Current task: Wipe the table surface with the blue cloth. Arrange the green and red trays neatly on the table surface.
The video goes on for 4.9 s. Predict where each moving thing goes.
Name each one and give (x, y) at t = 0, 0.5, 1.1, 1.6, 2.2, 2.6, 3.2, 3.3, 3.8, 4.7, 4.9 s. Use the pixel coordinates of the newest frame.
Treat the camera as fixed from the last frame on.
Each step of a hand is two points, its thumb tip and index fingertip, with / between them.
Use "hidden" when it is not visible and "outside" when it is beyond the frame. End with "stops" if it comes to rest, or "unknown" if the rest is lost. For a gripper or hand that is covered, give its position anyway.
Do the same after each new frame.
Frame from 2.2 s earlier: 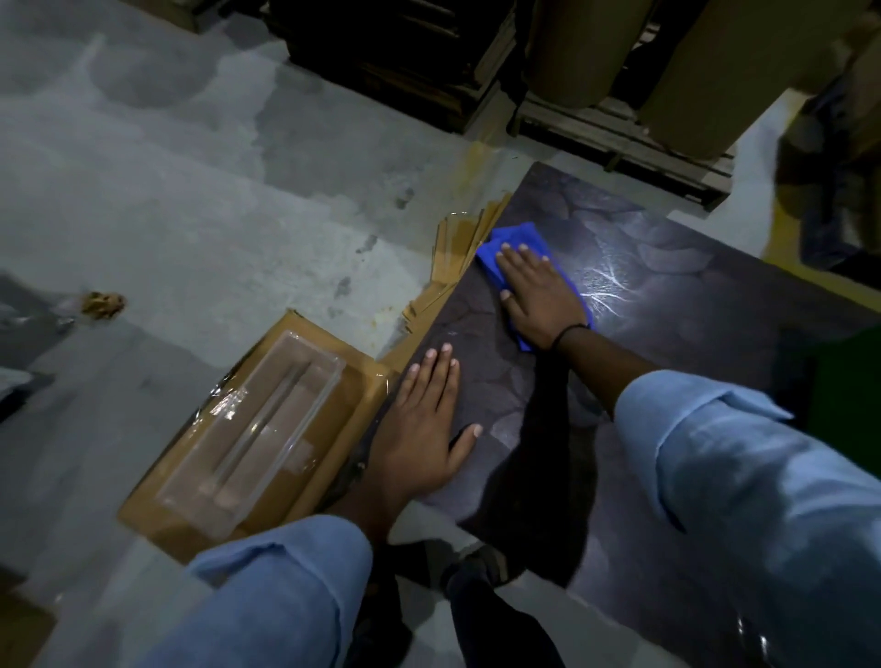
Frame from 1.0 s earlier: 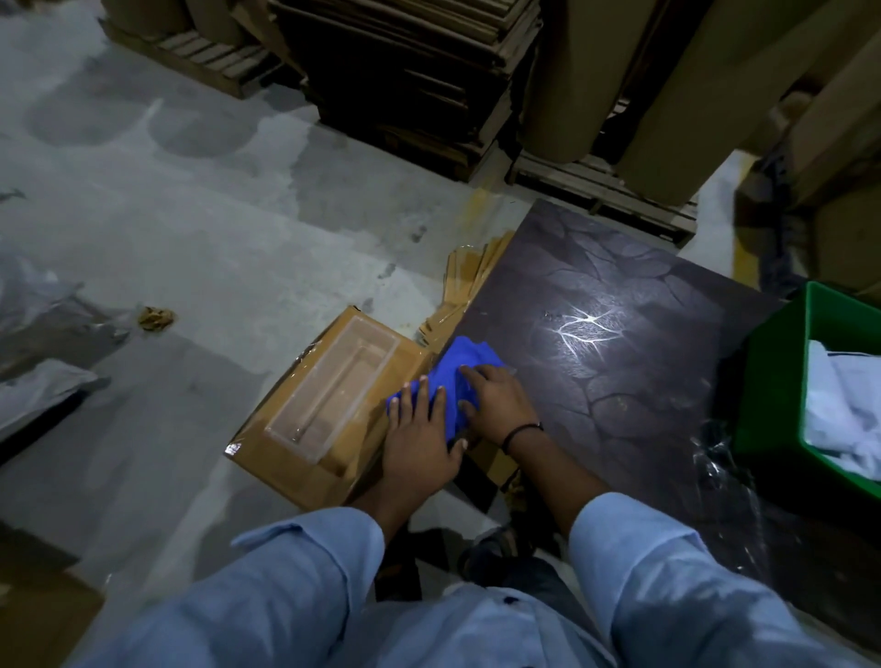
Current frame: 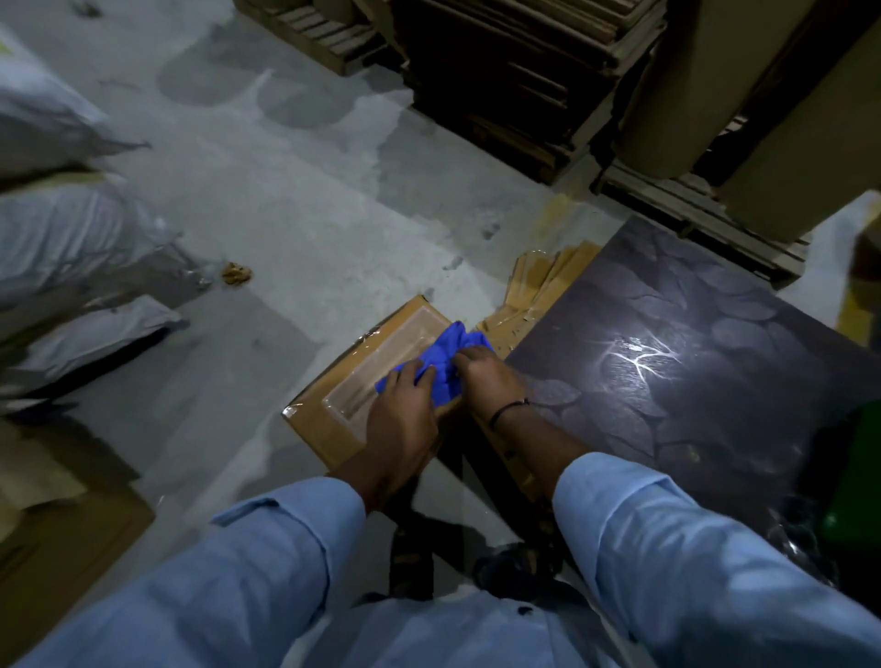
blue cloth: (440, 361) (398, 360) (402, 361) (411, 352) (411, 352) (411, 352) (411, 352) (411, 352) (411, 352) hidden hidden
green tray with white packets: (856, 482) (856, 482) (856, 482) (856, 482) (856, 482) (856, 482) outside outside outside (698, 304) (677, 291)
left hand: (428, 403)/(429, 365) (384, 400)/(381, 371) (405, 387)/(393, 364) (515, 332)/(513, 300) (733, 474)/(750, 433) (852, 559)/(874, 519) outside outside outside (603, 375)/(650, 333) (579, 356)/(628, 315)
right hand: (463, 381)/(459, 375) (409, 361)/(406, 361) (415, 371)/(413, 354) (541, 334)/(544, 310) (803, 494)/(805, 458) outside outside outside outside (702, 419)/(702, 382) (681, 400)/(679, 365)

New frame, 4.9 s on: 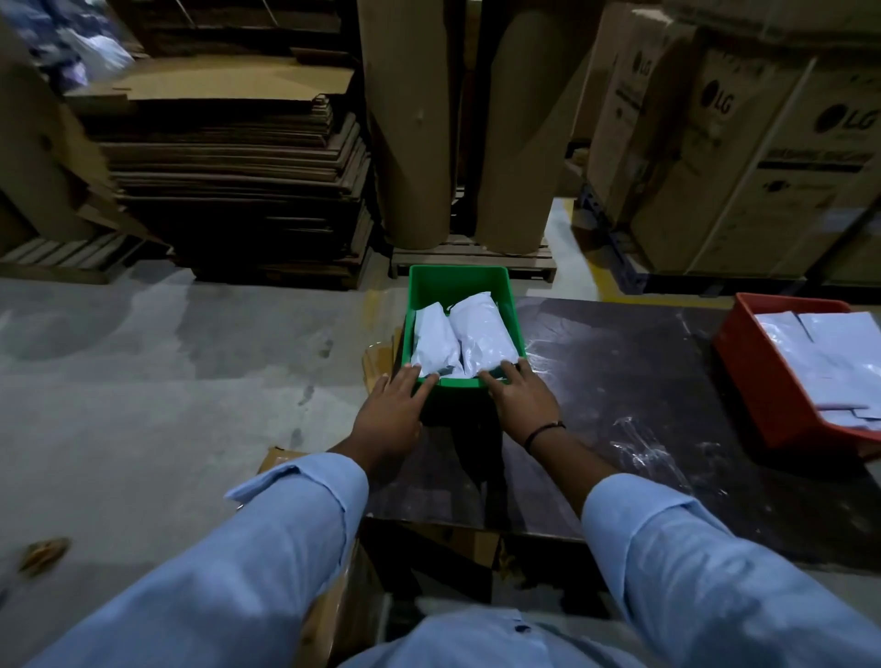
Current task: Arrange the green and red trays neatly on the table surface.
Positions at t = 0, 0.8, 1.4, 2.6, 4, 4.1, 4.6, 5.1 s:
green tray with white packets: (461, 331) (450, 301) (447, 299) (437, 303) stops
red tray with white packets: (812, 372) (812, 372) (812, 372) (807, 366) (652, 342) (627, 339) (558, 336) (535, 319)
left hand: (417, 420)/(431, 369) (403, 379)/(418, 329) (423, 364)/(416, 323) (810, 472)/(800, 411) (705, 416)/(699, 404) (682, 413)/(675, 401) (576, 420)/(572, 406) (562, 406)/(552, 361)
right hand: (503, 407)/(488, 382) (480, 354)/(465, 340) (472, 355)/(464, 339) (845, 446)/(865, 417) (778, 421)/(774, 406) (753, 412)/(744, 400) (671, 404)/(656, 391) (618, 384)/(604, 368)

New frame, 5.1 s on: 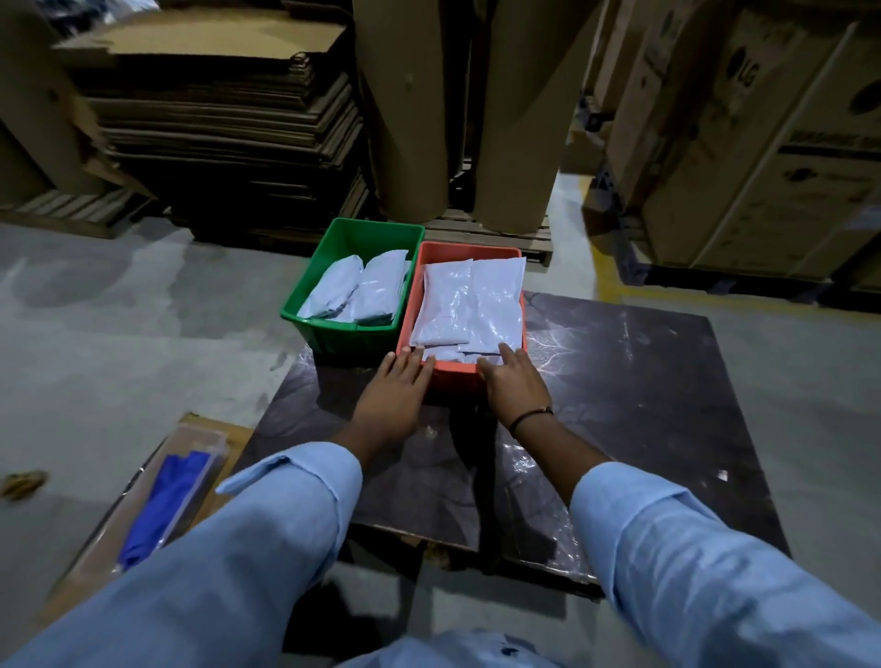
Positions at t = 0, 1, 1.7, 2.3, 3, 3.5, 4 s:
red tray with white packets: (467, 307) (454, 278) (453, 280) (449, 282) (443, 285) (439, 288) (436, 286)
left hand: (423, 404)/(428, 355) (422, 371)/(429, 322) (409, 376)/(425, 325) (407, 374)/(410, 321) (383, 377)/(383, 320) (358, 368)/(338, 315) (346, 367)/(340, 314)
right hand: (494, 386)/(486, 368) (488, 347)/(479, 339) (482, 347)/(477, 339) (472, 358)/(476, 325) (458, 372)/(460, 334) (426, 364)/(423, 324) (403, 362)/(403, 326)

